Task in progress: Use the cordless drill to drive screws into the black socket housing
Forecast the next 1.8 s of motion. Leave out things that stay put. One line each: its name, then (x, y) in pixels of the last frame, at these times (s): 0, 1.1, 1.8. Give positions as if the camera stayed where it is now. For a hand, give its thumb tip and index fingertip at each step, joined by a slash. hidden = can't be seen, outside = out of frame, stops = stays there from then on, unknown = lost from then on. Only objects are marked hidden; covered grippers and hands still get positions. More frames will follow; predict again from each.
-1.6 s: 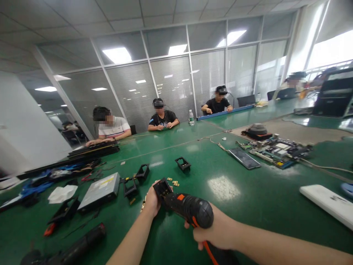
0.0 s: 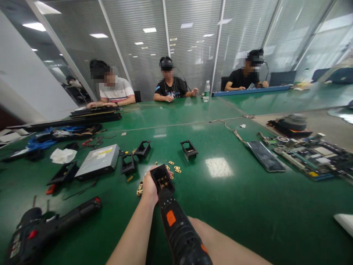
black and orange cordless drill: (179, 232) (180, 224) (183, 222)
right hand: outside/(174, 237) (182, 238)/(177, 234) outside/(191, 253)

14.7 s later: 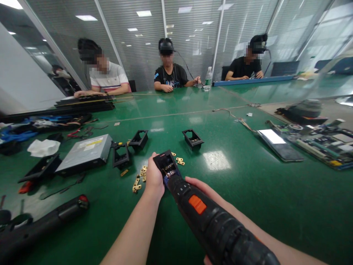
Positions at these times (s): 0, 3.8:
right hand: (207, 248)/(189, 216) (213, 252)/(193, 218)

